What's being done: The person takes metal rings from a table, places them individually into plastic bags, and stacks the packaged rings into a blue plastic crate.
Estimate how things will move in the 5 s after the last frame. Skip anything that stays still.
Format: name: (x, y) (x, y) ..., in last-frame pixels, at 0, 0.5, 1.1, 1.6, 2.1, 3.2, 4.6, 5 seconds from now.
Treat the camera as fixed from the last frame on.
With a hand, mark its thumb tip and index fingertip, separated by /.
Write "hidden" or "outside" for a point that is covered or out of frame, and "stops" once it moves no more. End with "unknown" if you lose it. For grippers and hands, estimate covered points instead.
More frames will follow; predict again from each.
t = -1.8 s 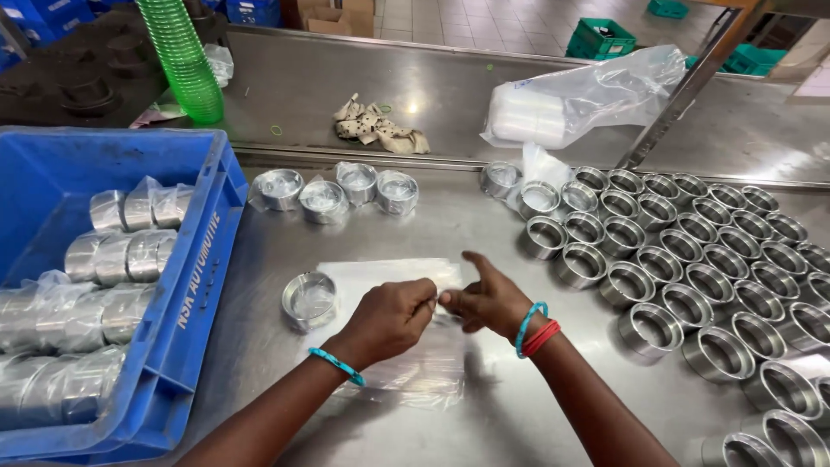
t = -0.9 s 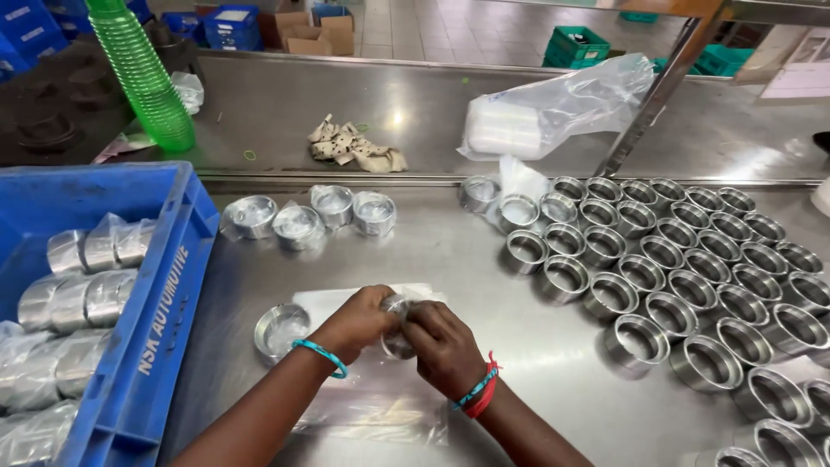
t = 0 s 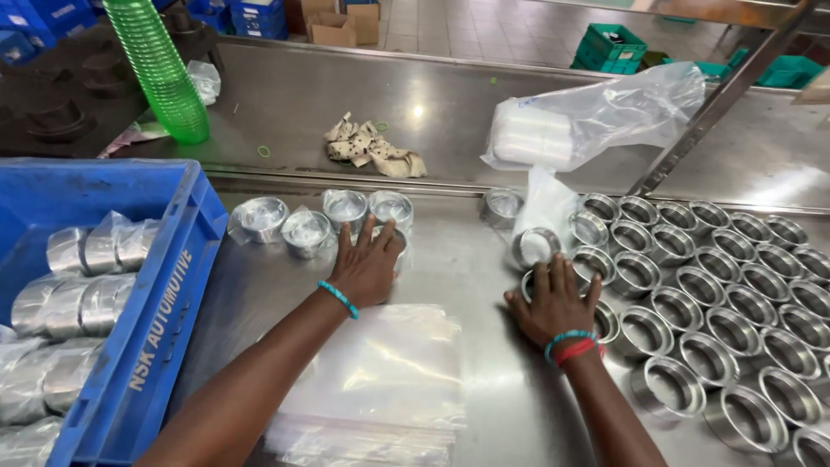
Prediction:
metal ring: (539, 285) (573, 425) (544, 402) (381, 392) (396, 352) (391, 250) stops
metal ring: (536, 248) (545, 371) (545, 371) (545, 371) (545, 371) (553, 422) (408, 399) (424, 377)
metal ring: (599, 322) (598, 348) stops
left hand: (395, 277)/(403, 235) (438, 379)/(419, 368) (437, 369)/(433, 370) (425, 338)/(420, 333) (395, 347)/(391, 322) (478, 370)/(448, 353) (412, 406)/(405, 345) (435, 371)/(437, 334)
right hand: (511, 292)/(543, 261) (541, 438)/(586, 385) (562, 407)/(548, 343) (442, 340)/(461, 300) (416, 370)/(404, 363) (534, 447)/(560, 372) (436, 371)/(426, 360) (458, 409)/(440, 396)

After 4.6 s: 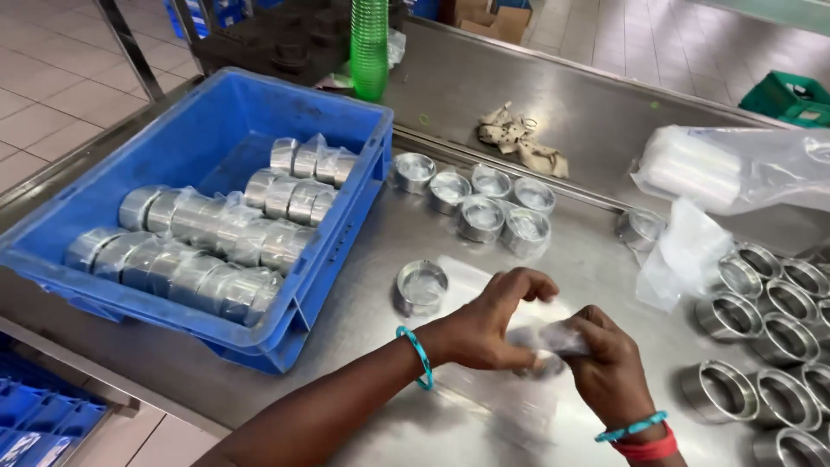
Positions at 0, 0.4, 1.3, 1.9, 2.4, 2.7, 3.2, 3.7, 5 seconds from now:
metal ring: (481, 218) (481, 218) (481, 218) (514, 234) (540, 247) (547, 247) (559, 256) (511, 211) hidden
metal ring: (525, 231) (525, 231) (517, 226) (482, 239) (563, 257) (564, 258) (567, 268) (541, 223) hidden
metal ring: (542, 350) (544, 344) (556, 248) (553, 237) (595, 253) (598, 254) (586, 261) (542, 213) hidden
bagged metal ring: (490, 183) (490, 183) (490, 183) (490, 183) (490, 183) (495, 200) (540, 254) (500, 215) hidden
left hand: (544, 357)/(551, 305) (544, 349)/(550, 320) (515, 236)/(524, 210) (468, 250)/(501, 216) (542, 244)/(529, 216) (480, 230)/(498, 188) (516, 288)/(557, 227) (483, 238)/(506, 193) (203, 195)/(207, 151)
right hand: (553, 346)/(548, 331) (566, 385)/(554, 367) (537, 265)/(548, 231) (535, 260)/(553, 218) (560, 271)/(576, 231) (562, 274)/(577, 236) (559, 297)/(578, 239) (525, 265)/(542, 189) (308, 156)/(309, 119)

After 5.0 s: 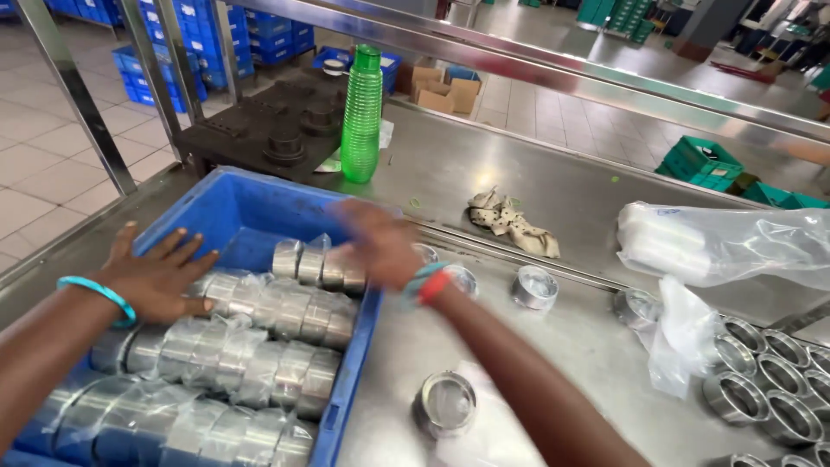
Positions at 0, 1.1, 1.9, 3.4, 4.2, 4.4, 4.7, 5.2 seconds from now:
bagged metal ring: (423, 256) (510, 288) (460, 229) hidden hidden hidden hidden hidden
bagged metal ring: (456, 282) (525, 293) (478, 235) hidden hidden hidden hidden hidden
bagged metal ring: (534, 287) (541, 300) (498, 243) hidden hidden hidden hidden hidden
metal ring: outside outside outside outside outside (650, 461) (604, 466) (583, 453)
left hand: (217, 305)/(218, 252) (499, 323)/(495, 274) (437, 264)/(466, 215) (449, 461)/(482, 370) outside (585, 459)/(582, 463) (612, 441)/(603, 436) (563, 445)/(559, 412)
right hand: (339, 260)/(338, 219) (528, 305)/(543, 273) (460, 267)/(477, 204) outside outside/(728, 450) outside/(664, 428) (617, 449)/(626, 418) (610, 461)/(608, 448)

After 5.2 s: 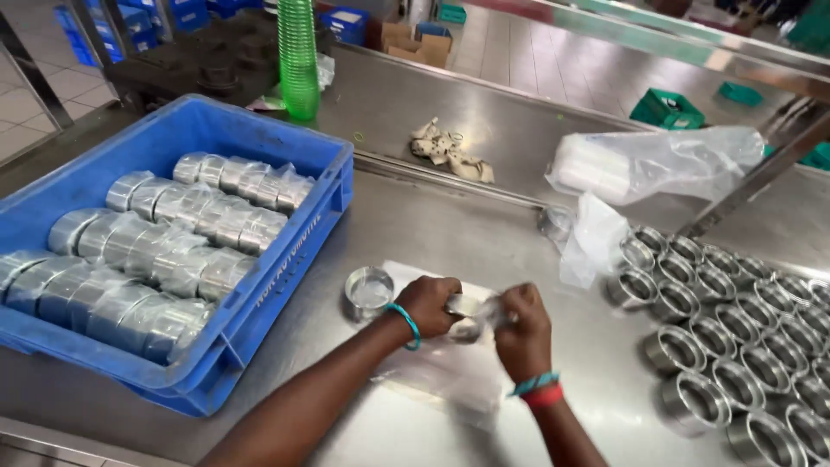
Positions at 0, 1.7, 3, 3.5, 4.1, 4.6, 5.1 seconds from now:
metal ring: (468, 318) (176, 163) hidden hidden hidden hidden hidden
metal ring: (694, 402) (694, 402) (694, 402) (694, 402) (686, 380) (629, 352) (609, 323)
metal ring: (674, 352) (674, 352) (674, 352) (674, 352) (659, 325) (599, 300) (578, 283)
metal ring: hidden hidden hidden (727, 359) (727, 359) (651, 324) (620, 302)
metal ring: hidden hidden hidden (797, 399) (797, 399) (701, 347) (663, 316)
metal ring: hidden hidden hidden (760, 411) (759, 413) (677, 374) (650, 358)
metal ring: hidden hidden hidden (823, 454) outside (732, 399) (694, 363)
left hand: (458, 318)/(457, 293) (285, 153)/(280, 163) unknown
right hand: (485, 318)/(481, 305) (434, 349)/(445, 308) (465, 341)/(492, 333) outside/(821, 457) (727, 404)/(769, 392) (628, 375)/(667, 347) (643, 462)/(667, 445)

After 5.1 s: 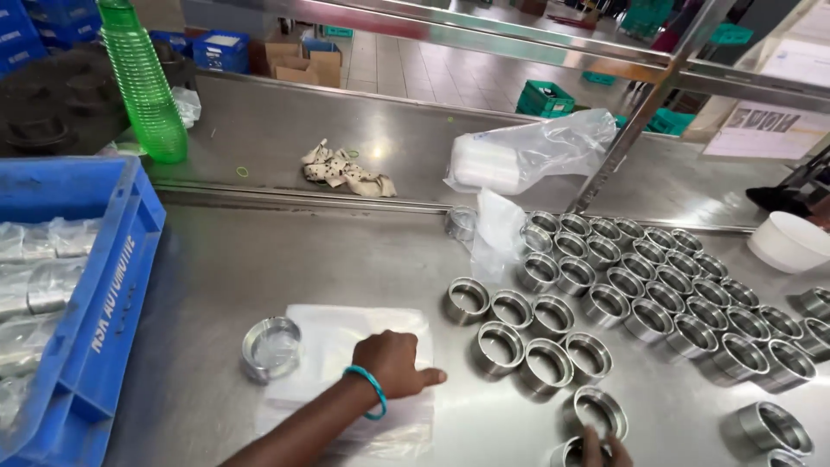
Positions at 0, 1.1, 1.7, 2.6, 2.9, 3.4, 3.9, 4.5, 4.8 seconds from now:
metal ring: (577, 455) (409, 341) (374, 340) (295, 233) stops
metal ring: (498, 349) (498, 349) (498, 349) (498, 363) (489, 403) (425, 363) (366, 359) (358, 369) (353, 354)
metal ring: (597, 414) (584, 426) stops
left hand: (440, 374)/(405, 362) (391, 335)/(387, 338) (368, 349)/(373, 323) (356, 267)/(350, 246) (424, 360)/(410, 354) (389, 348)/(390, 353) (369, 314)/(367, 316) (375, 315)/(375, 316) (377, 350)/(377, 305)
right hand: (573, 444)/(591, 421) (415, 336)/(423, 310) (397, 343)/(399, 328) (468, 387)/(483, 334) (470, 433)/(493, 367) (434, 353)/(430, 323) (392, 350)/(395, 333) (401, 331)/(408, 321) (390, 350)/(388, 318)

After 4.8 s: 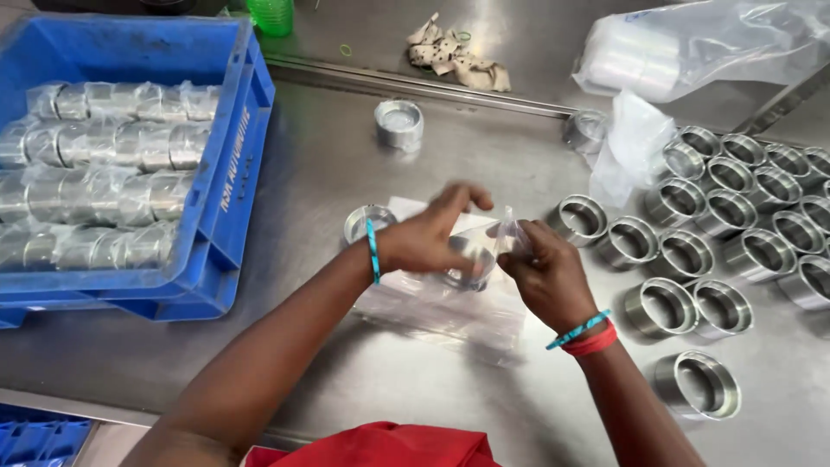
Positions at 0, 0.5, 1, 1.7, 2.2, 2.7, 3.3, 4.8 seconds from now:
metal ring: (469, 259) (474, 228) (449, 134) (441, 146) stops
metal ring: (578, 221) (578, 221) (582, 249) (560, 261) (474, 268) (484, 258) (359, 160) (349, 157)
metal ring: (630, 243) (630, 243) (630, 243) (630, 243) (630, 243) (630, 243) (607, 254) (488, 264)
left hand: (481, 261)/(488, 214) (473, 247)/(470, 221) (477, 192)/(480, 165) (501, 268)/(502, 273) (508, 225)/(506, 208) (478, 262)/(473, 244) (369, 164)/(372, 148) (502, 247)/(507, 233)
right hand: (494, 264)/(496, 230) (482, 271)/(476, 240) (550, 270)/(559, 230) (582, 278)/(581, 236) (494, 270)/(537, 198) (503, 275)/(489, 260) (577, 253)/(595, 221) (500, 279)/(542, 215)

